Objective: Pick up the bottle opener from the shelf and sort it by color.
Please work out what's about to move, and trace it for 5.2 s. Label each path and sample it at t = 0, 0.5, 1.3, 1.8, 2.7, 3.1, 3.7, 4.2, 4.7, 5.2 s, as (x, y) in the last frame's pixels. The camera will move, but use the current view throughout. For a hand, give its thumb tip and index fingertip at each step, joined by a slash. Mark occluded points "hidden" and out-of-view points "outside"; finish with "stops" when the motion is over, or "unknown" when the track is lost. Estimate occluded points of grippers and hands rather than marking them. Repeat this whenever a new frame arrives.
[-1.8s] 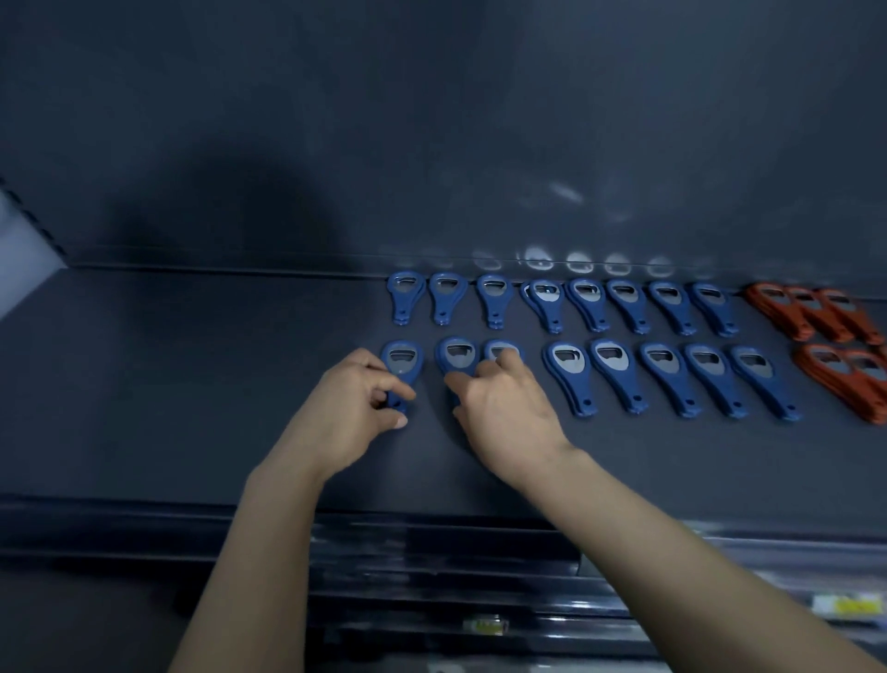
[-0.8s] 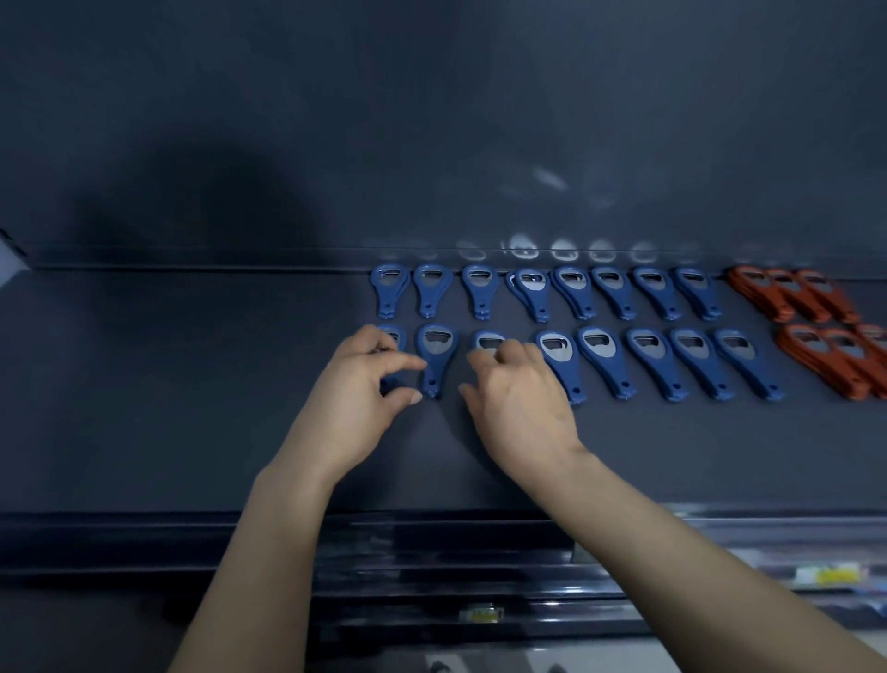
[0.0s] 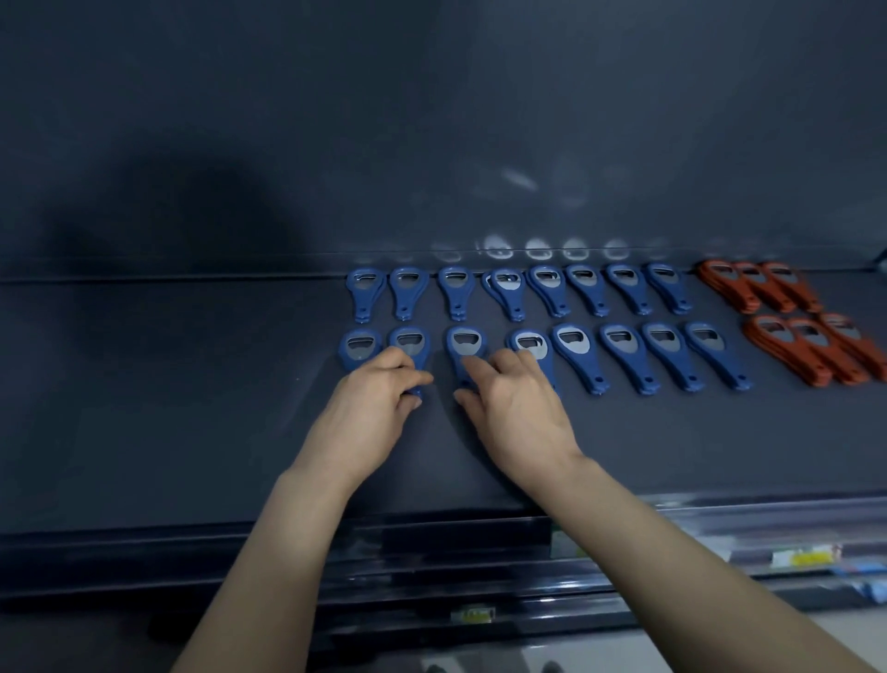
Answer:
blue bottle opener: (467, 354) (469, 349) (469, 343) (490, 355) stops
blue bottle opener: (578, 354) (578, 354) (585, 347) (591, 349) (621, 336) stops
left hand: (417, 387)/(432, 365) (478, 393)/(493, 369) (502, 389)/(514, 363) (524, 381)/(556, 363) (478, 297)/(526, 269) (529, 290)/(513, 295) (481, 297)/(499, 296) (487, 307)/(494, 283) (484, 288)/(494, 274) (482, 285)/(504, 271)
right hand: (460, 383)/(469, 362) (533, 386)/(532, 359) (567, 372)/(574, 358) (577, 374)/(579, 354) (604, 328)/(597, 317) (578, 301)/(570, 305) (547, 308)/(546, 308) (543, 305)/(535, 309) (541, 306)/(535, 301) (587, 302)/(570, 305)

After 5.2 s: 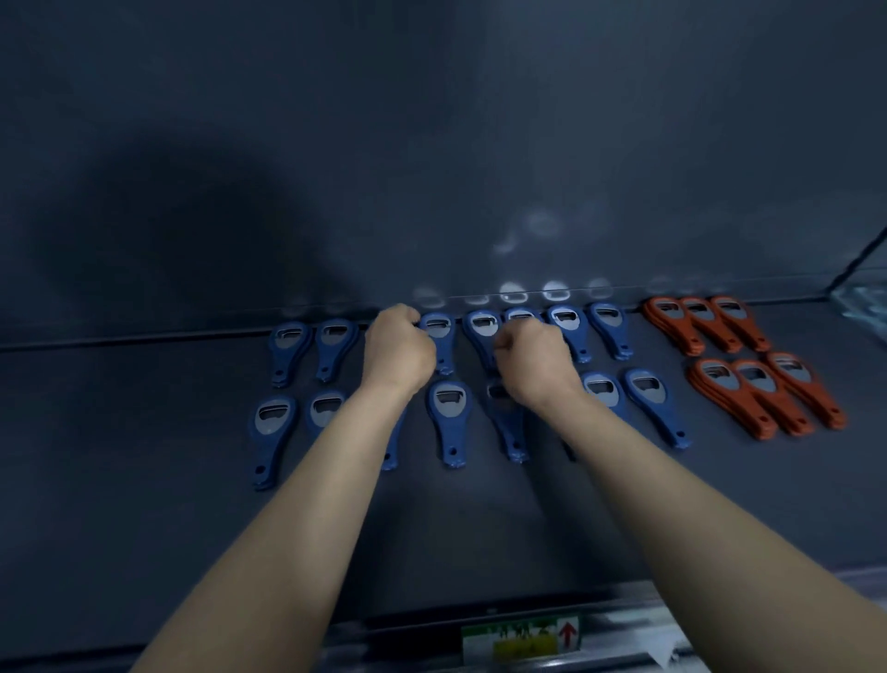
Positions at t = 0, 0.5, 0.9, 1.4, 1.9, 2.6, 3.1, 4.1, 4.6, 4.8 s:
left hand: (408, 339)/(426, 328) (415, 359)/(432, 345) (449, 391)/(442, 359) (429, 368)/(432, 345) (437, 366)/(454, 347) (461, 324)/(471, 320) (494, 348)/(484, 348) (500, 356)/(486, 360) (505, 338)/(493, 353) (548, 335)/(530, 350)
right hand: (519, 354)/(504, 356) (488, 349)/(513, 364) (478, 384)/(511, 383) (481, 365)/(515, 379) (487, 355)/(506, 347) (553, 338)/(571, 353) (527, 347)/(548, 341) (526, 346)/(553, 344) (624, 332)/(634, 336) (617, 341)/(642, 352)

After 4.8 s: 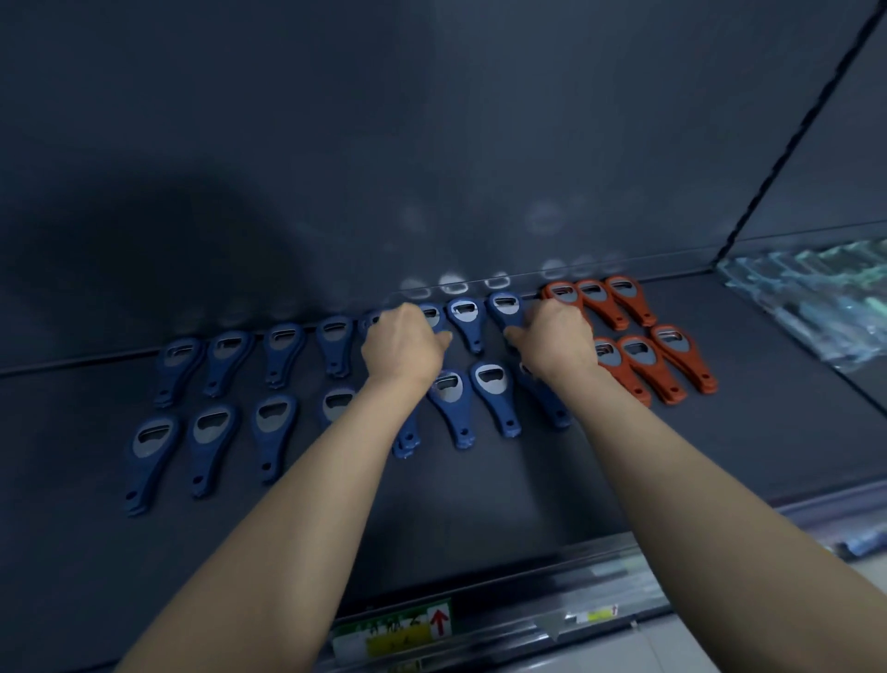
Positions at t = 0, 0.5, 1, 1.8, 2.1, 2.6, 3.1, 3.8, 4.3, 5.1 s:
blue bottle opener: (337, 408) (337, 408) (337, 408) (337, 408) (337, 408) (337, 408) (337, 408) (337, 408) (334, 426) (341, 437)
blue bottle opener: (406, 433) (406, 433) (406, 433) (406, 433) (406, 433) (406, 433) (390, 413) (394, 412) (396, 421) (396, 421)
left hand: (441, 329)/(416, 346) (450, 339)/(429, 353) (463, 393)/(436, 405) (457, 407)/(438, 399) (471, 449)/(461, 413) (454, 434)/(457, 415) (422, 444)/(413, 419) (399, 449)/(409, 446) (342, 455)/(329, 424) (345, 449)/(342, 431)
right hand: (509, 329)/(532, 338) (498, 333)/(526, 331) (510, 378)/(527, 386) (557, 378)/(569, 384) (542, 420)/(568, 403) (547, 414)/(569, 406) (472, 418)/(481, 409) (470, 435)/(479, 415) (491, 451)/(499, 430) (491, 456)/(496, 447)

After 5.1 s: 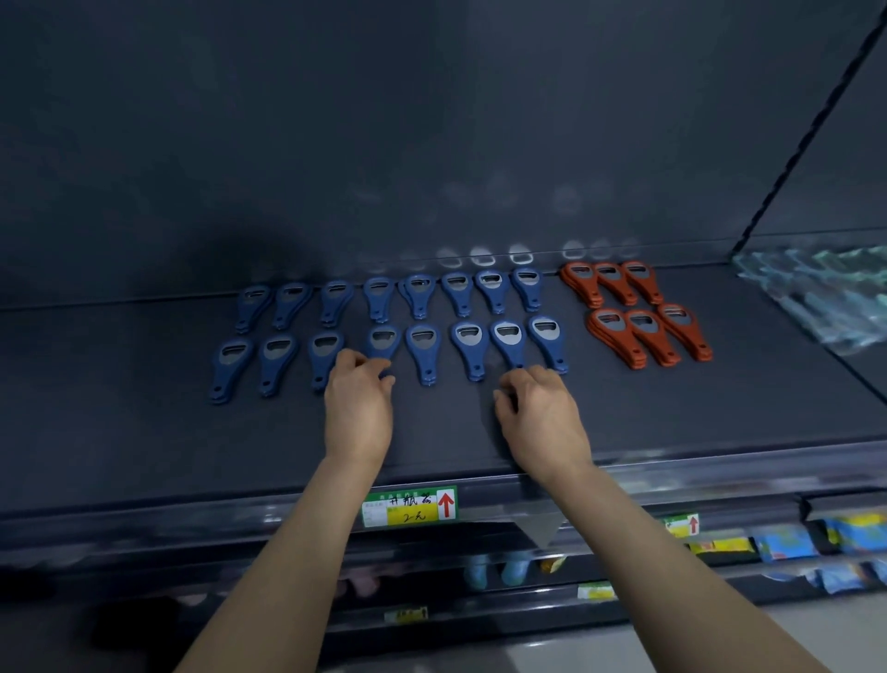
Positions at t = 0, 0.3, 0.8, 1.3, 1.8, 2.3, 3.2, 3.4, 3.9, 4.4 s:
blue bottle opener: (383, 346) (387, 344) (386, 324) (386, 324) (386, 324) (386, 324) (386, 324) (386, 324) (396, 318) (372, 336)
left hand: (382, 372)/(381, 361) (394, 367)/(376, 357) (402, 302)/(371, 313) (383, 312)/(375, 318) (386, 311)/(373, 321) (429, 296)/(407, 304) (426, 291)/(405, 306) (435, 289)/(403, 304) (389, 342)/(371, 330) (383, 377)/(379, 355)
right hand: (502, 389)/(507, 384) (504, 388)/(504, 385) (486, 359)/(489, 355) (474, 346)/(477, 339) (485, 350)/(487, 343) (524, 365)/(525, 357) (535, 375)/(536, 366) (533, 375)/(534, 365) (472, 357)/(486, 346) (466, 365)/(475, 360)

